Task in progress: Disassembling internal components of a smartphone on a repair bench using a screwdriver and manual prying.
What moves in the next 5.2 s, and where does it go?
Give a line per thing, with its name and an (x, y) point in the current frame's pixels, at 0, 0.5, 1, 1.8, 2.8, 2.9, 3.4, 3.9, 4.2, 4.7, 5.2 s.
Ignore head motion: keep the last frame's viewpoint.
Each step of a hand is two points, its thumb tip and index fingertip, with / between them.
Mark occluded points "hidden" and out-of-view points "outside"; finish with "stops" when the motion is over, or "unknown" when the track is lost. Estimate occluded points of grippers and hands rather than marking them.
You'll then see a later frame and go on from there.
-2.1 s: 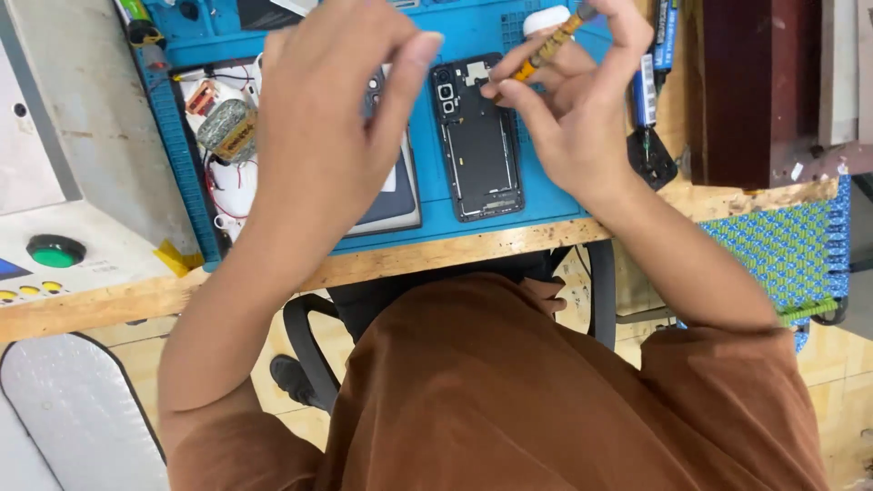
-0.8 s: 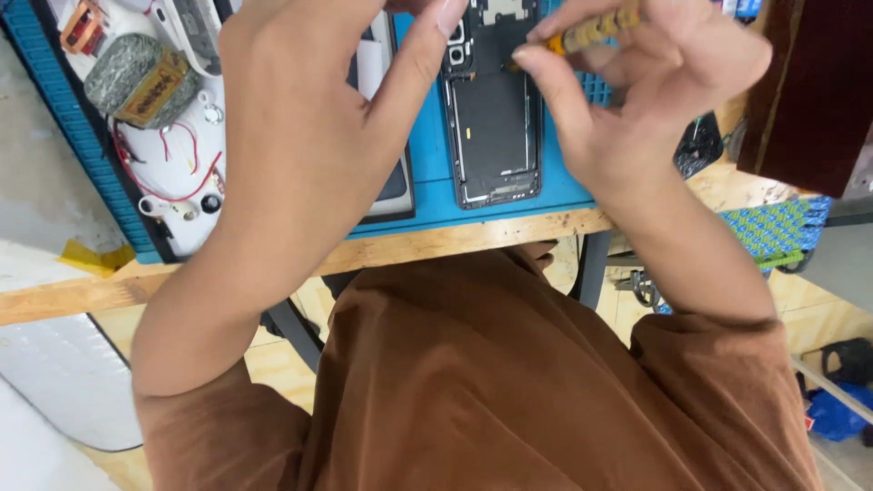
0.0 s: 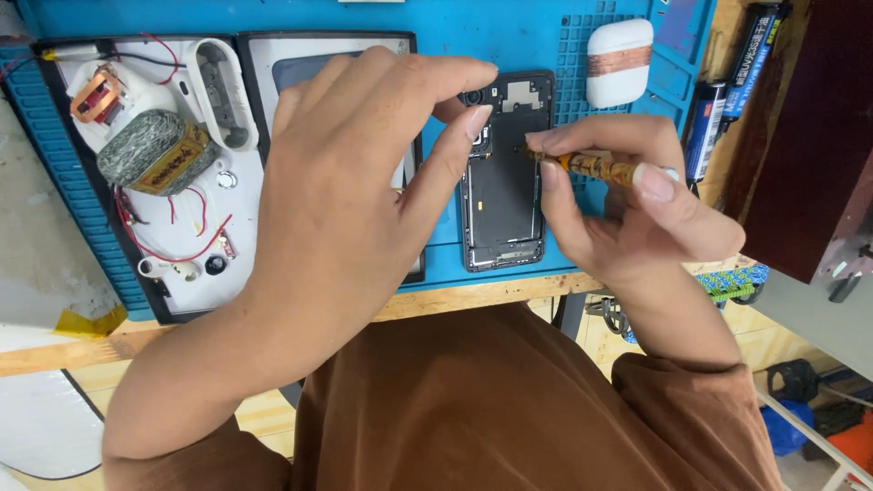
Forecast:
yellow-orange precision screwdriver: (595, 165) (592, 167) (607, 124) (613, 129) (607, 185) (598, 186) (607, 176) (621, 205) (607, 213) (591, 205) (610, 137)
left hand: (473, 112)/(485, 89) (473, 118)/(487, 97) (449, 86)/(460, 63) (446, 104)/(457, 79) (483, 111)/(501, 75) (486, 112)/(506, 75) (560, 195)/(661, 59) (594, 271)/(605, 66) (583, 290)/(605, 94) (526, 259)/(541, 150) (506, 153)/(517, 123)
right hand: (556, 155)/(667, 163) (538, 151)/(655, 169) (538, 152)/(610, 123) (581, 143)/(695, 79) (549, 175)/(592, 147) (557, 167)/(582, 137) (650, 238)/(643, 179) (672, 237)/(635, 168) (643, 231)/(627, 171) (612, 217)/(622, 164) (555, 147)/(675, 104)

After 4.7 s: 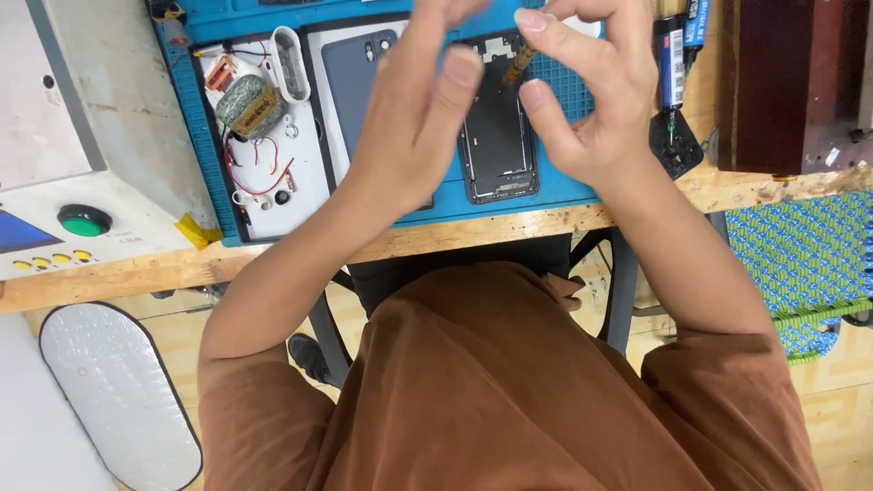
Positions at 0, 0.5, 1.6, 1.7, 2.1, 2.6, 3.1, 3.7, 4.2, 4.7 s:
yellow-orange precision screwdriver: (520, 63) (542, 27) (493, 52) (492, 53) (477, 54) (496, 32) (489, 41) (490, 48) (464, 70) (459, 63)
left hand: (440, 56)/(476, 27) (463, 50)/(463, 19) (378, 87)/(368, 76) (380, 65)/(366, 66) (436, 83)/(413, 46) (417, 53)/outside (405, 47)/outside (393, 53)/outside (415, 71)/(435, 1) (421, 71)/outside
right hand: (539, 72)/(531, 20) (514, 59)/outside (483, 73)/(511, 6) (479, 74)/(495, 12) (459, 72)/(476, 25) (475, 55)/outside (469, 63)/(502, 8) (471, 64)/(504, 12) (453, 79)/(459, 50) (454, 87)/(460, 37)

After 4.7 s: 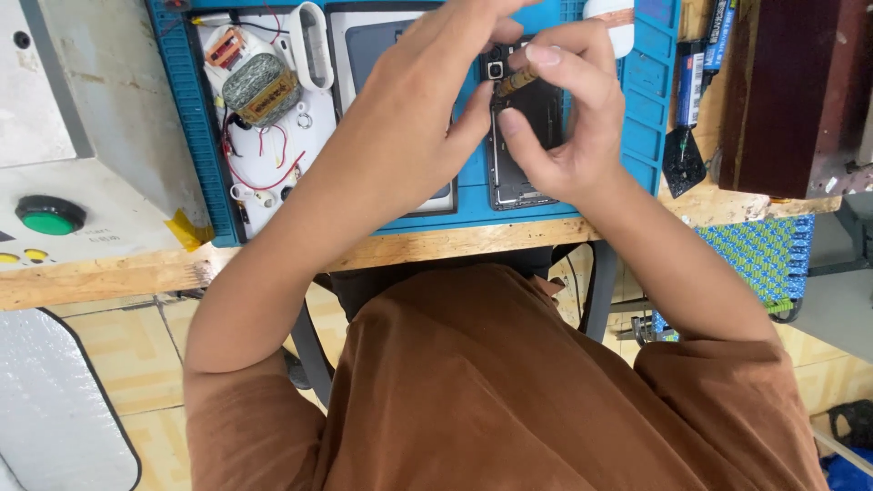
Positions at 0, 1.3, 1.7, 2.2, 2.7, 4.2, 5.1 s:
yellow-orange precision screwdriver: (517, 80) hidden (527, 93) (528, 80) (574, 48) (626, 44) (633, 61)
left hand: (471, 84)/(516, 13) (528, 125)/(547, 71) (553, 111)/(533, 67) (464, 97)/(523, 69) (487, 113)/(483, 75) (414, 55)/(409, 50) (591, 79)/outside
right hand: (500, 102)/(533, 56) (541, 99)/(525, 69) (543, 95)/(532, 62) (532, 76)/(539, 50) (537, 65)/outside (590, 64)/outside (613, 79)/(657, 31)

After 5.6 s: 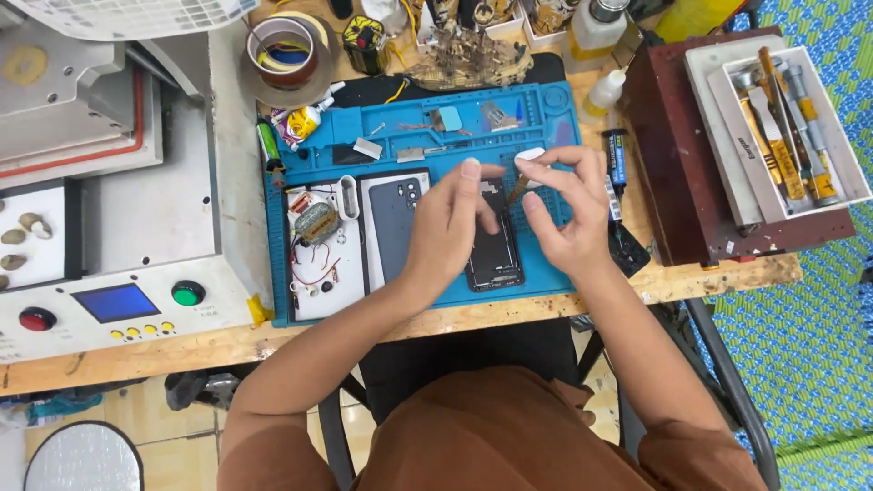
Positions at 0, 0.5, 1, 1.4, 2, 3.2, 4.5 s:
yellow-orange precision screwdriver: (518, 187) (510, 177) (516, 173) (525, 172) (529, 154) (511, 158) (509, 158)
left hand: (471, 168)/(504, 172) (493, 181)/(494, 123) (470, 165)/(477, 140) (480, 164)/(485, 148) (443, 198)/(428, 204) (477, 185)/(482, 146) (494, 156)/(491, 109)
right hand: (530, 186)/(521, 163) (519, 193)/(512, 165) (521, 183)/(518, 152) (513, 185)/(528, 146) (525, 162)/(560, 127) (506, 163)/(513, 137) (529, 162)/(509, 132)

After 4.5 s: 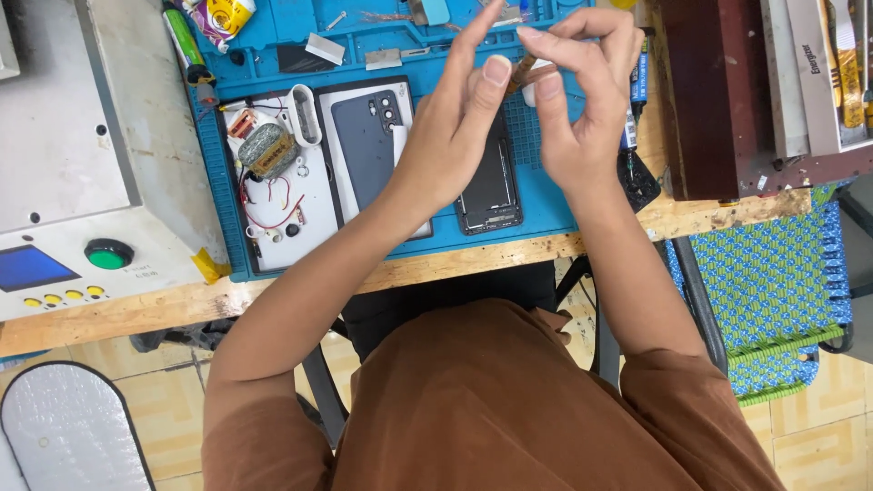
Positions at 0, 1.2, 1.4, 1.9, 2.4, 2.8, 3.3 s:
yellow-orange precision screwdriver: (520, 71) (535, 57) (534, 57) (535, 58) (536, 60) (570, 46) (587, 45)
left hand: (502, 69)/outside (478, 107)/(475, 92) (478, 109)/(474, 96) (477, 109)/(473, 96) (478, 110)/(475, 96) (484, 94)/(488, 96) (485, 86)/(480, 94)
right hand: (549, 79)/(521, 32) (524, 73)/(564, 9) (521, 75)/(561, 10) (522, 73)/(557, 14) (524, 74)/(560, 14) (550, 55)/outside (565, 57)/(625, 7)

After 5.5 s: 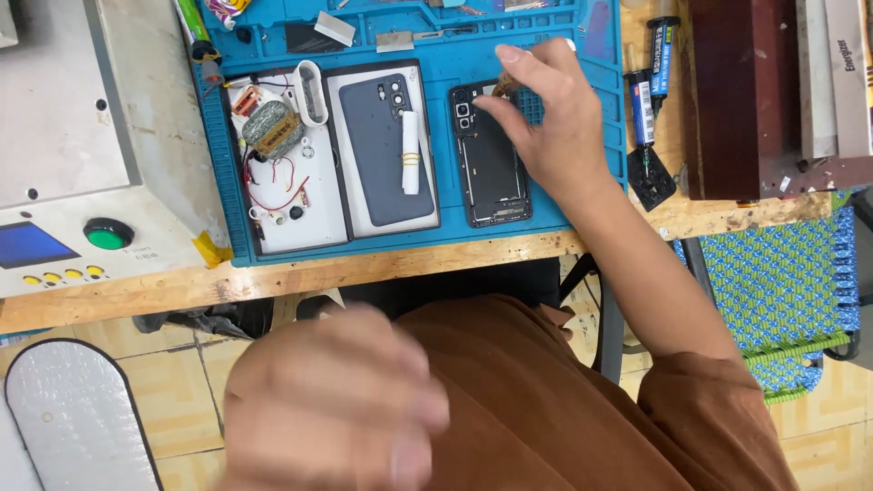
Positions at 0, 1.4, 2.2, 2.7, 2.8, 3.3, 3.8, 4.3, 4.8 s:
yellow-orange precision screwdriver: (506, 85) (502, 74) (509, 55) (527, 47) (525, 47) (518, 50) (516, 54) (496, 76) (500, 74)
left hand: (373, 356)/(381, 357) (475, 66)/outside (442, 39)/outside (473, 101)/(478, 76) (466, 94)/(473, 74) (463, 94)/(472, 75) (460, 93)/(474, 73) (457, 109)/(484, 28) (440, 108)/(474, 4)
right hand: (485, 91)/(511, 45) (524, 79)/(504, 36) (492, 77)/(507, 17) (517, 63)/outside (515, 67)/outside (509, 68)/(536, 2) (509, 72)/(529, 8) (497, 89)/(489, 49) (509, 82)/(501, 43)

